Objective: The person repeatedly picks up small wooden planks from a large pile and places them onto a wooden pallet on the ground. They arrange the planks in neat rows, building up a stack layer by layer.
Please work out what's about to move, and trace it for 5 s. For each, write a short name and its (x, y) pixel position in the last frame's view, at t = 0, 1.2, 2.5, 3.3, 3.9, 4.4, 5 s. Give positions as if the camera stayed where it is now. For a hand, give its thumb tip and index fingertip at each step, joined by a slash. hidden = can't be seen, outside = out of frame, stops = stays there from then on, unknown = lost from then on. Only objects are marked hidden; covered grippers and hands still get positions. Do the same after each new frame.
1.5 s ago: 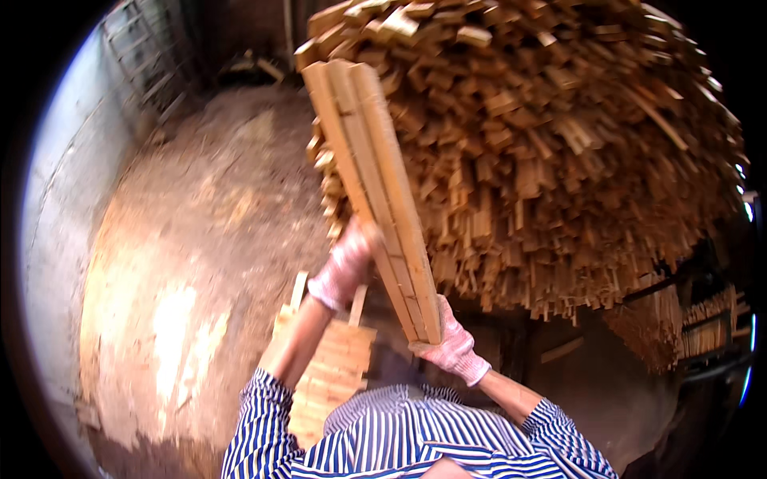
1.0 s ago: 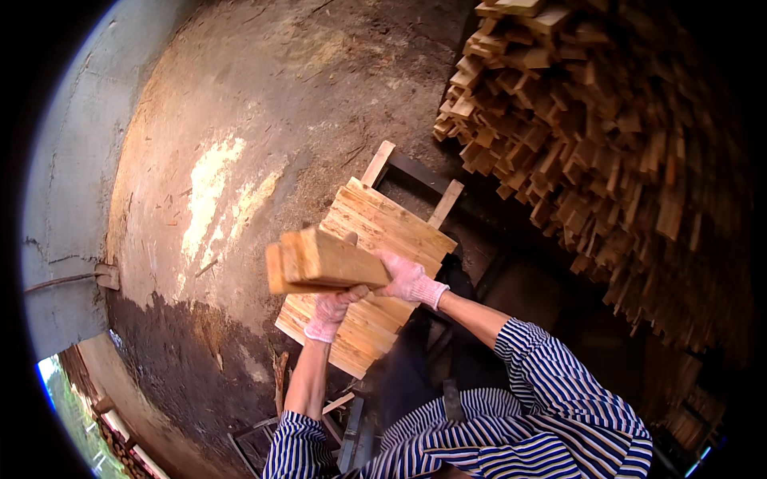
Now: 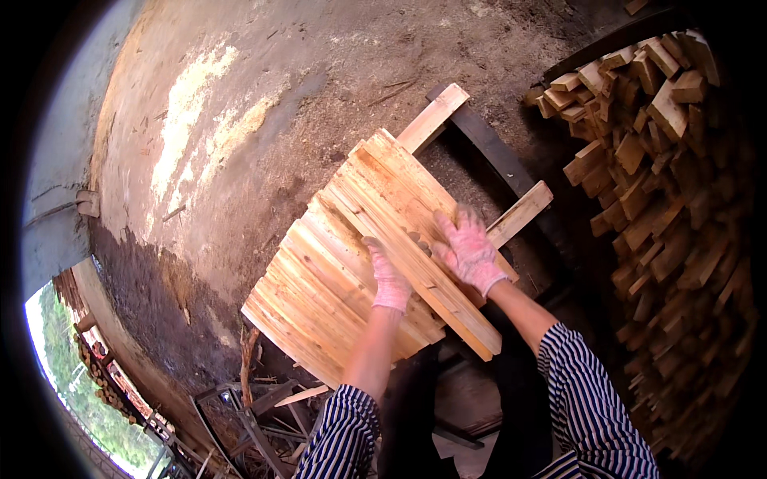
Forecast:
small bundle of narrow wooden planks: (405, 254) (430, 212) stops
left hand: (359, 235)/(396, 226) (500, 236)/(454, 157) unknown
right hand: (435, 249)/(437, 213) (684, 389)/(744, 330) unknown

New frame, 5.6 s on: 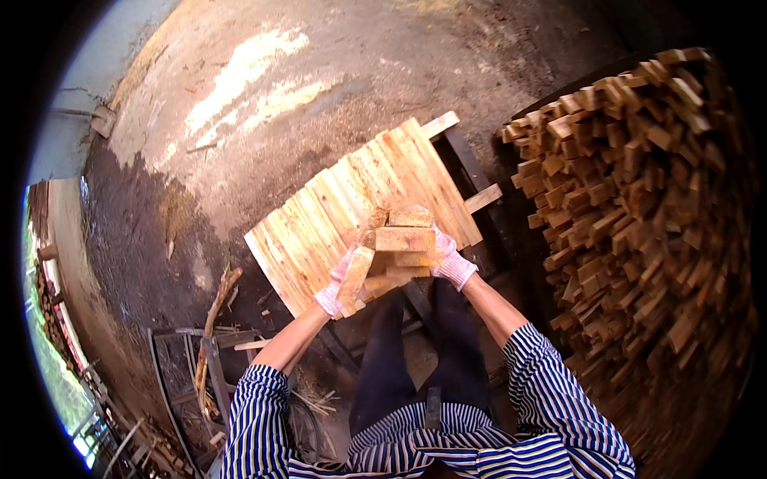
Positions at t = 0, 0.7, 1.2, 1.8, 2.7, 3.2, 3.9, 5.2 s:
large bundle of mixed wooden planks: (386, 254) (367, 210) (395, 208) (396, 203) (408, 197) (410, 196) (424, 190) (431, 184)
left hand: (376, 262)/(390, 254) (349, 213)/(353, 208) (363, 205)/(362, 207) (358, 207)/(357, 211) (361, 203)/(360, 209) (377, 197)/(382, 197) (386, 184)/(391, 187) (381, 182)/(384, 184)
right hand: (395, 264)/(411, 209) (385, 195)/(396, 166) (422, 199)/(435, 175) (446, 168)/(462, 161) (466, 174)/(471, 158) (398, 207)/(406, 191) (443, 191)/(450, 177) (461, 193)/(455, 176)

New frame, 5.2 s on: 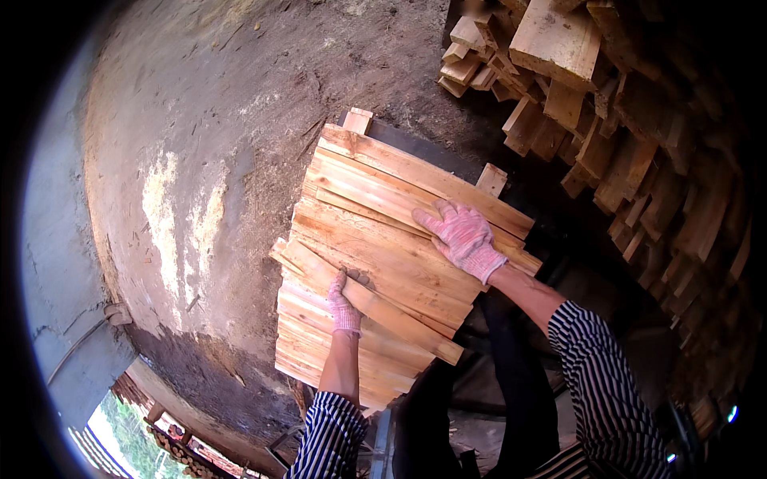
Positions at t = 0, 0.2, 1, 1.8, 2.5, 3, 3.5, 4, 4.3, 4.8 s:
large bundle of mixed wooden planks: (401, 222) (401, 218) (406, 208) stops
pair of thin tan wooden slats: (366, 299) (366, 299) (365, 301) (532, 285) (518, 286) (463, 344) (430, 376) (398, 414) (352, 407) (339, 437)
left hand: (340, 272)/(345, 270) (341, 271)/(346, 268) (339, 267)/(346, 268) (482, 173)/(469, 146) (454, 246)/(425, 212) (433, 439)/(417, 427) (431, 446)/(417, 436) (418, 443)/(410, 434) (407, 446)/(405, 436) (411, 435)/(407, 427)
right hand: (440, 230)/(416, 212) (438, 237)/(417, 215) (436, 159)/(431, 130) (502, 298)/(506, 285) (492, 295)/(499, 278) (461, 338)/(466, 319) (438, 360)/(442, 343) (412, 383)/(418, 368) (359, 385)/(364, 369) (357, 422)/(364, 398)

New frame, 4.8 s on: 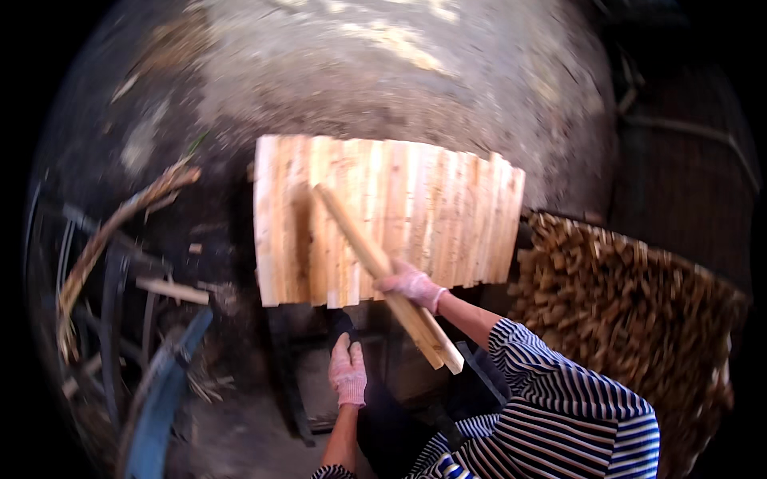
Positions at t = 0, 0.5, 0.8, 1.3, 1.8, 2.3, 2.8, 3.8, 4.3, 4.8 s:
pair of thin tan wooden slats: (389, 278) (537, 267) (539, 270) (532, 267) (528, 266) (533, 262) (476, 237) (382, 165) stops
left hand: (357, 345)/(346, 335) (418, 290)/(407, 277) (501, 223)/(509, 207) (506, 222)/(513, 209) (501, 219)/(509, 207) (503, 220)/(487, 227) (444, 192)/(450, 200) (376, 351)/(355, 333) (534, 309)/(519, 283) (584, 306)/(574, 284)
right hand: (376, 283)/(381, 270) (520, 264)/(528, 255) (534, 252)/(526, 255) (522, 259)/(524, 255) (521, 256)/(523, 250) (526, 267)/(517, 260) (470, 266)/(465, 232) (383, 252)/(396, 211) (688, 334)/(709, 335) (716, 363)/(728, 358)

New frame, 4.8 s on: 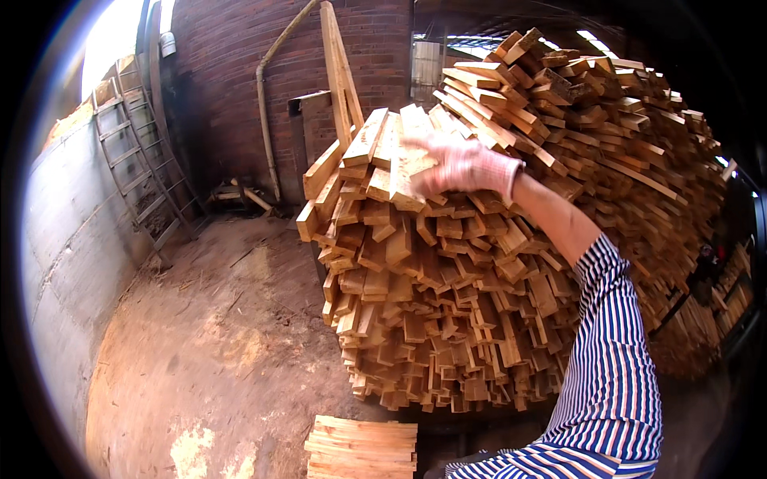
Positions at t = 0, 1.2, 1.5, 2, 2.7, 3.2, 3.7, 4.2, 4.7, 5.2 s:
stack of pale wooden planks: (410, 150) (395, 205) (420, 195) (434, 271) (303, 387) (269, 418) (286, 445) outside outside outside
greyish wooden plank: hidden hidden hidden hidden (377, 135) (413, 132) (317, 451) outside outside outside
left hand: (376, 467)/(364, 464) (408, 276)/(392, 265) (366, 266)/(375, 261) (433, 348)/(418, 321) (323, 411)/(329, 384) (270, 437)/(268, 419) (276, 462)/(291, 435) outside outside outside
right hand: (417, 192)/(406, 135) (422, 229)/(420, 193) (427, 211)/(414, 210) (445, 377)/(465, 295) (337, 160)/(362, 140) (410, 118)/(412, 131) outside/(428, 478) outside outside outside

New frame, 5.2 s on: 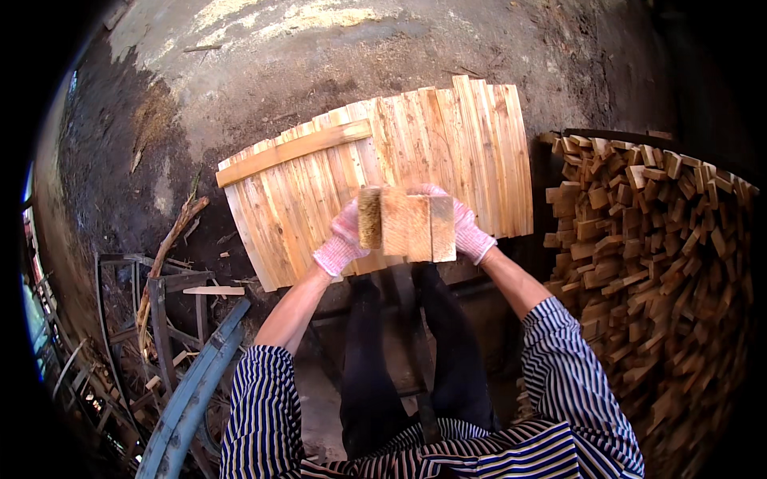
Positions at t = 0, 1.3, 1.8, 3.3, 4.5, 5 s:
stack of pale wooden planks: (393, 224) (333, 249) hidden hidden (321, 256) (321, 256)
greyish wooden plank: (442, 228) (472, 227) (460, 229) stops
single light wooden plank: hidden hidden hidden hidden (466, 157) (449, 134)
left hand: (379, 213)/(388, 197) (318, 261)/(323, 236) (388, 290)/(378, 263) unknown
right hand: (411, 228)/(413, 191) (467, 228)/(458, 214) (549, 327)/(596, 295) unknown

